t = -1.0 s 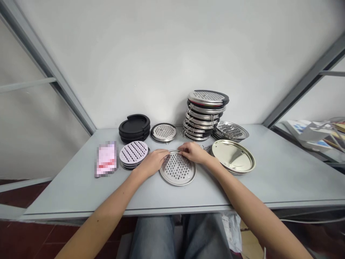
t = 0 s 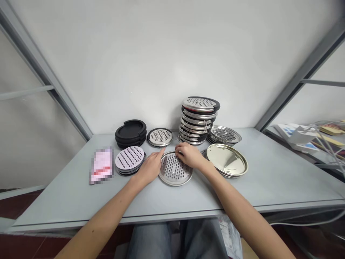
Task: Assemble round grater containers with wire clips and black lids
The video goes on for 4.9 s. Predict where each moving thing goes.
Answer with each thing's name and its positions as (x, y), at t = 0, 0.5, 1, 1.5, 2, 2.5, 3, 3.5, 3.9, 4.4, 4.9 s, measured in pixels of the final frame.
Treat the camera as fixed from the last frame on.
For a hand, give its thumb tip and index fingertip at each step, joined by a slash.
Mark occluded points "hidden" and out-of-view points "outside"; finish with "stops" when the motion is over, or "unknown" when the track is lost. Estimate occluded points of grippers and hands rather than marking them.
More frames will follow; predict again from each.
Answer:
perforated steel grater disc: (175, 168) (176, 163) (175, 156) (173, 152) (140, 148) (132, 154) (132, 156) stops
shallow round steel tray: (176, 170) (176, 170) (176, 170) (176, 170) (176, 170) (176, 170) (176, 170) (176, 170) (176, 169) (177, 161) (229, 157)
left hand: (159, 161)/(166, 148) (160, 161)/(166, 151) (170, 162)/(165, 145) (177, 171)/(169, 136) (151, 157)/(134, 133) (144, 160)/(128, 147) (145, 159)/(133, 144) (174, 189)/(172, 154) (173, 189)/(171, 153) (175, 184)/(170, 147) (171, 170)/(172, 153)
right hand: (178, 153)/(177, 156) (179, 149)/(178, 151) (179, 144)/(179, 138) (179, 142)/(177, 138) (179, 140)/(173, 142) (175, 145)/(172, 147) (177, 142)/(173, 145) (180, 157)/(177, 157) (181, 153)/(175, 148) (185, 144)/(183, 142) (241, 145)/(241, 143)

